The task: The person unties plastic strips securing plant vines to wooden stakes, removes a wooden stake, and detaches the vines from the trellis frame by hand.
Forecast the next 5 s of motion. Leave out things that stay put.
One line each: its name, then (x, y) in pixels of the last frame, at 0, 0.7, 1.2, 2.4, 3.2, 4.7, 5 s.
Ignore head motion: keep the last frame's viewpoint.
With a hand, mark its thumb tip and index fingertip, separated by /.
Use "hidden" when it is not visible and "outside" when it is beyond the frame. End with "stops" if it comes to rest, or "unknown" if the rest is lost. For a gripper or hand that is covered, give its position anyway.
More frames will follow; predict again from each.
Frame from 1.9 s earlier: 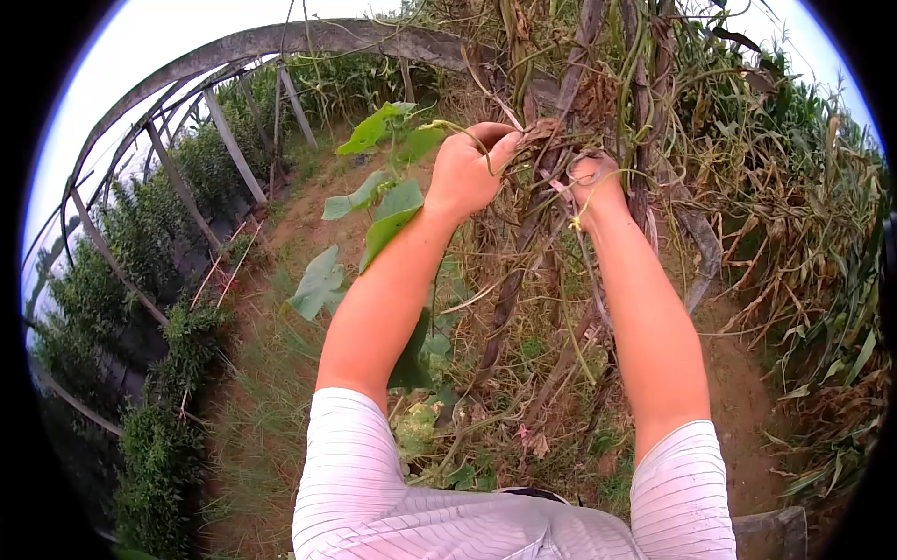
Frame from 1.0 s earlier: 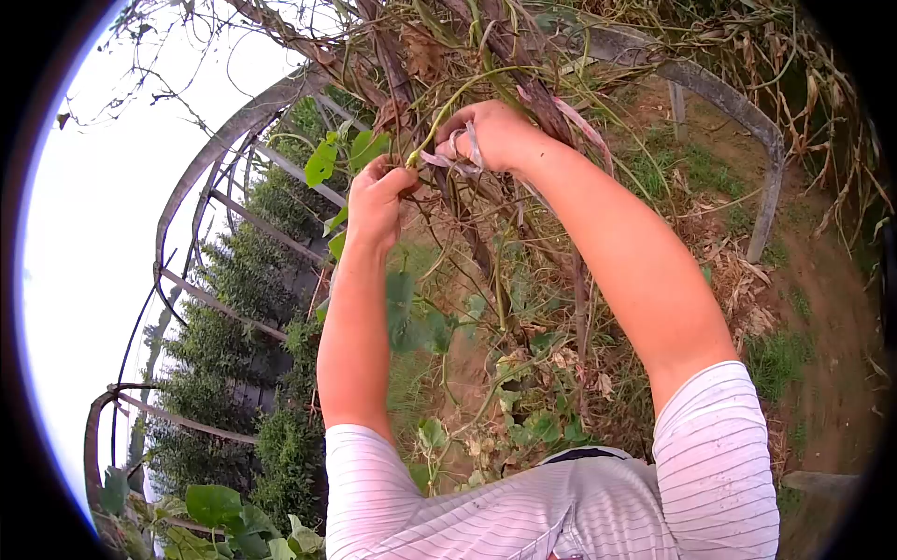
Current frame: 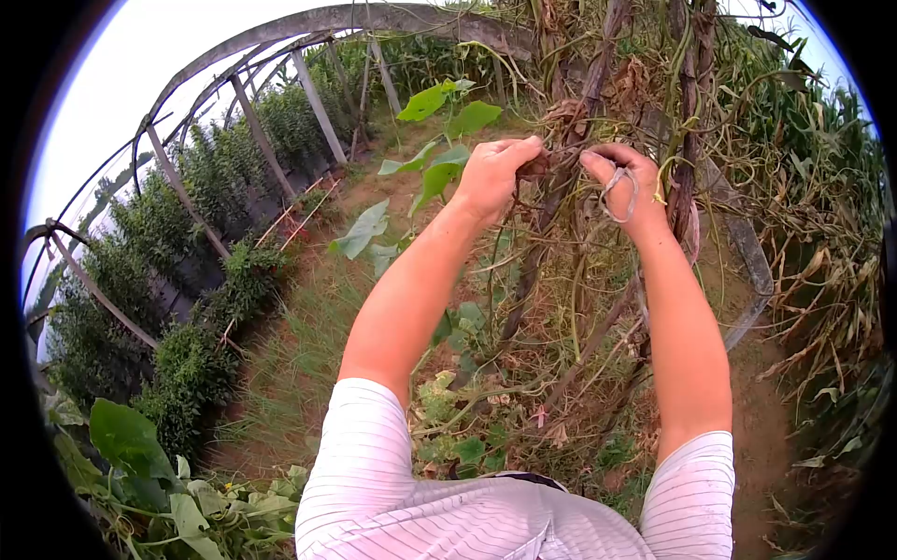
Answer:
pale pink-grey plastic strip: (617, 193) (613, 160) (614, 160) (648, 183) (653, 182) (597, 209) (587, 208)
left hand: (538, 142)/(544, 151) (595, 230)/(583, 179) (548, 148)/(554, 147) (564, 143)/(567, 137) (581, 144)/(582, 137) (616, 161)/(616, 150) (545, 122)/(542, 121)
right hand: (582, 158)/(584, 158) (583, 144)/(593, 131) (580, 144)/(596, 131) (592, 147)/(632, 141) (610, 127)/(610, 144) (602, 205)/(605, 202) (585, 207)/(597, 200)

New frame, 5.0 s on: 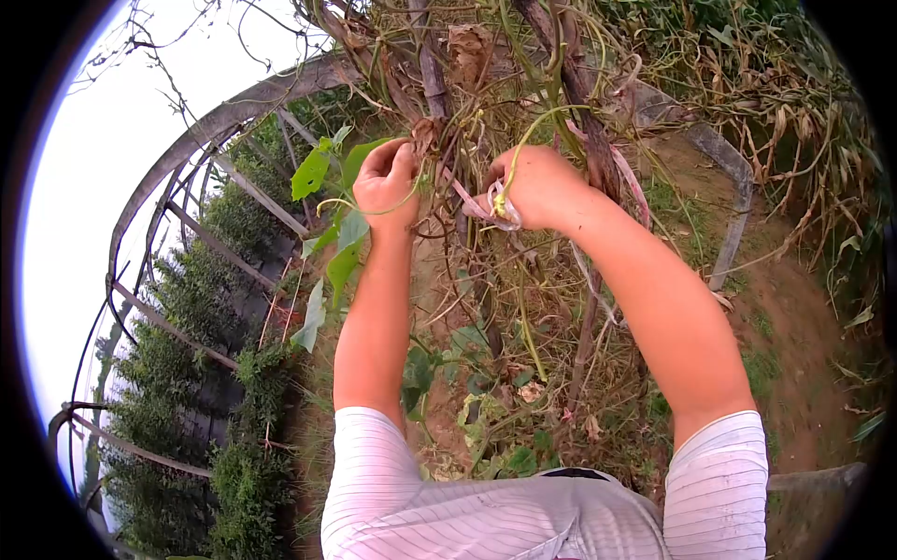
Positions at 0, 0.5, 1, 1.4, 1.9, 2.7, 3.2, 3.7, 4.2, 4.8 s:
pale pink-grey plastic strip: (496, 207) (481, 212) (481, 189) (480, 199) (480, 209) (484, 214) (480, 204) (489, 194) (484, 217) (485, 149)
left hand: (408, 143)/(408, 142) (450, 195)/(444, 217) (444, 204)/(446, 209) (458, 216)/(451, 213) (452, 221)/(446, 217) (455, 207)/(451, 213) (421, 194)/(413, 196) (417, 208)/(414, 198) (422, 184)/(431, 179) (486, 238)/(461, 190)
right hand: (491, 208)/(504, 192) (474, 205)/(492, 187) (479, 177)/(473, 164) (464, 201)/(481, 170) (466, 200)/(486, 189) (477, 187)/(484, 169) (481, 191)/(485, 183) (478, 195)/(484, 170) (424, 231)/(458, 223) (408, 134)/(470, 119)

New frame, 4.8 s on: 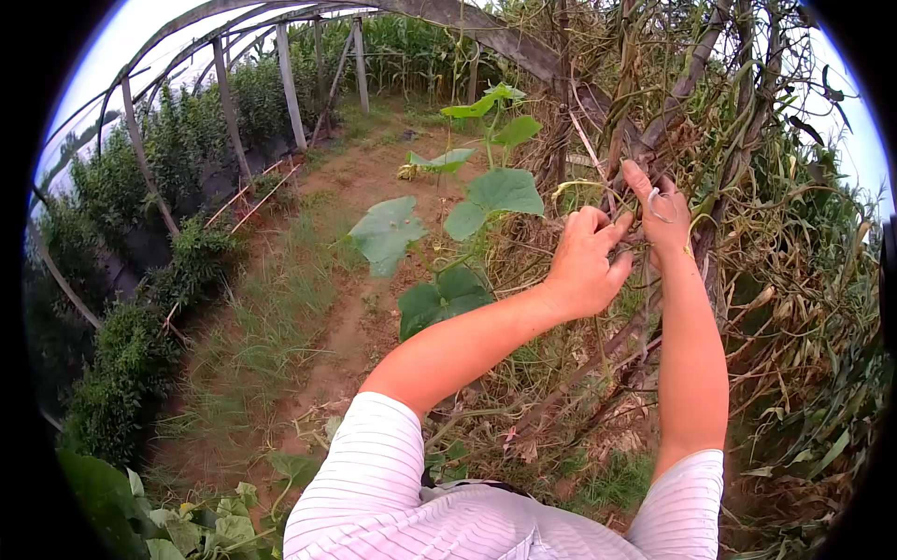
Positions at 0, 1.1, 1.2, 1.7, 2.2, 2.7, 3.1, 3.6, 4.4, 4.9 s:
pale pink-grey plastic strip: (655, 204) (635, 202) (640, 203) (644, 207) (638, 194) (638, 195) (640, 195) (639, 192) (644, 195) (637, 193)
left hand: (627, 259)/(628, 217) (612, 154)/(615, 161) (608, 165)/(610, 167) (592, 181)/(597, 174) (589, 184)/(591, 177) (589, 177)/(587, 171) (588, 182)/(580, 182) (598, 166)/(586, 182) (587, 181)/(582, 190) (597, 180)/(589, 188)
right hand: (635, 161)/(643, 175) (593, 181)/(623, 174) (606, 179)/(636, 179) (613, 180)/(644, 182) (606, 164)/(646, 185) (605, 164)/(629, 167) (607, 164)/(635, 171) (604, 160)/(632, 171) (608, 163)/(628, 175) (606, 160)/(615, 166)

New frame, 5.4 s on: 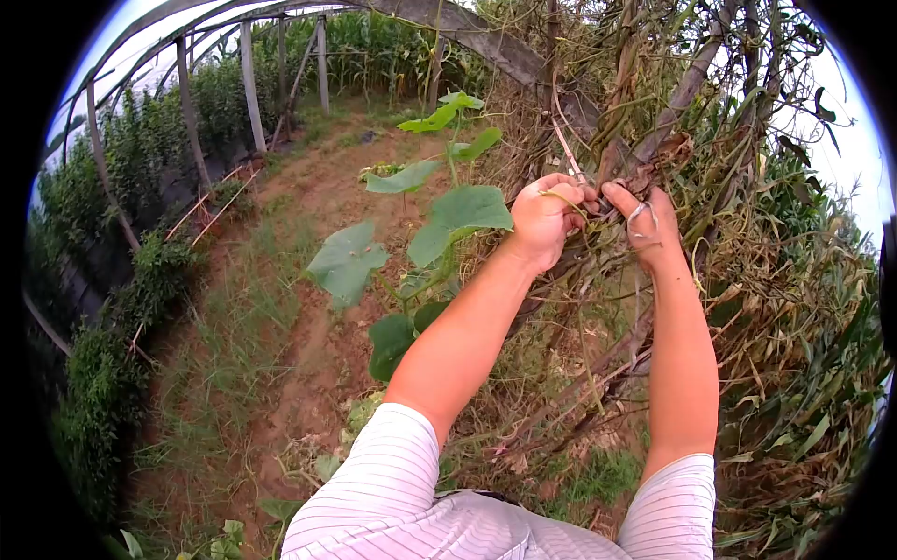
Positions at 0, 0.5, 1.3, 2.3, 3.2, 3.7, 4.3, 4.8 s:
pale pink-grey plastic strip: (638, 218) (638, 221) (642, 223) (648, 211) (577, 486) outside outside outside
left hand: (578, 188)/(578, 186) (555, 207)/(544, 207) (592, 205)/(597, 191) (586, 198)/(584, 186) (441, 325)/(448, 318) (555, 524)/(552, 520) outside outside
right hand: (609, 186)/(620, 189) (609, 187)/(624, 194) (617, 184)/(623, 188) (621, 173)/(632, 202) (552, 441)/(567, 402) (593, 559)/outside outside outside

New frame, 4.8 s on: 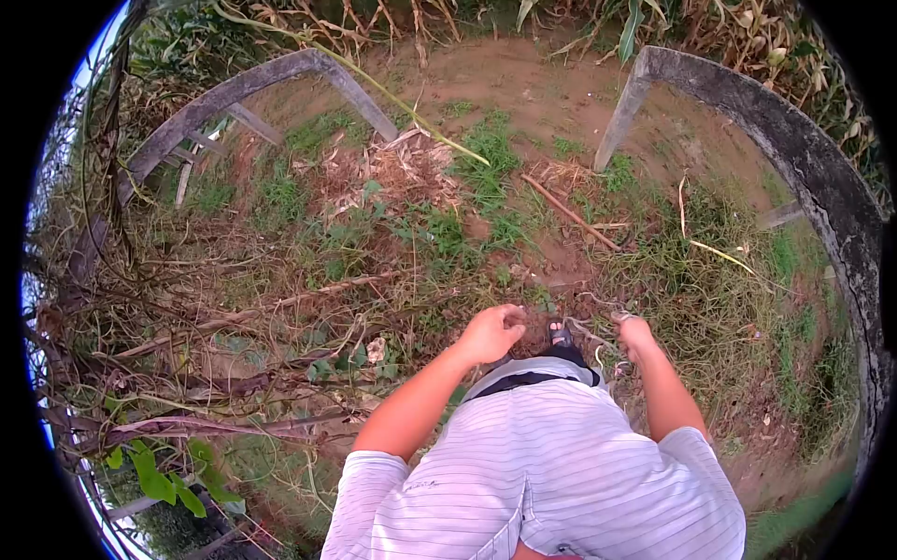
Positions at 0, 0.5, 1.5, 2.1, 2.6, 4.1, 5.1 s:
pale pink-grey plastic strip: (608, 325) (627, 378) (646, 352) (625, 246) (568, 82) hidden hidden
left hand: (520, 330)/(521, 319) (474, 332)/(477, 328) (524, 263)/(525, 262) (506, 179)/(508, 183) (399, 153)/(402, 157) (471, 288)/(465, 295) (292, 471)/(290, 465)
right hand: (612, 311)/(611, 321) (635, 379)/(633, 386) (671, 335)/(663, 338) (641, 226)/(639, 233) (564, 56)/(561, 60) outside (339, 361)/(329, 361)

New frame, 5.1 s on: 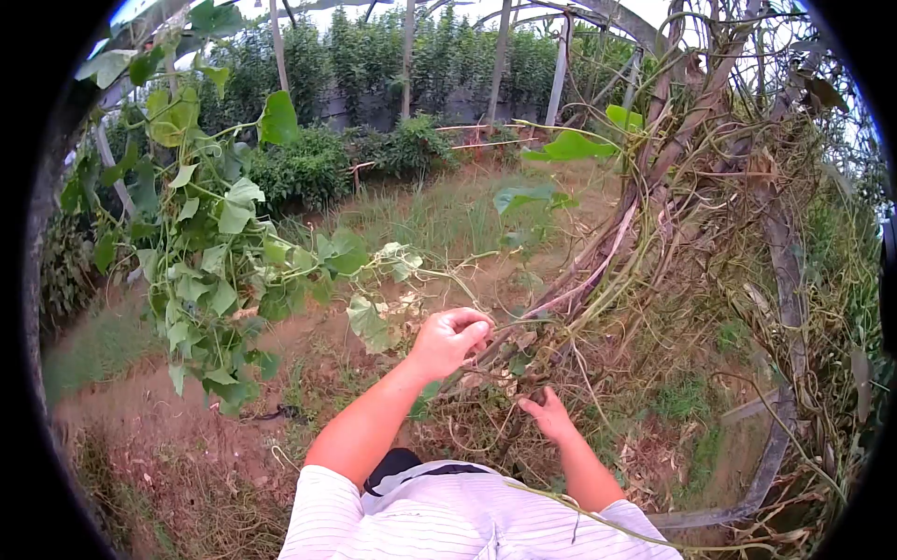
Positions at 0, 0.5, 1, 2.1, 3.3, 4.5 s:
long dark wooden stake: (610, 280) (591, 329) (637, 324) (537, 376) (532, 423) (512, 384)
left hand: (484, 328)/(490, 326) (524, 332)/(531, 323) (515, 231)/(523, 217) (532, 494)/(525, 497) (550, 525)/(543, 528) (570, 538)/(567, 540)
right hand: (520, 404)/(529, 390) (511, 389)/(510, 401) (562, 414)/(560, 426) outside outside (586, 514)/(580, 508)

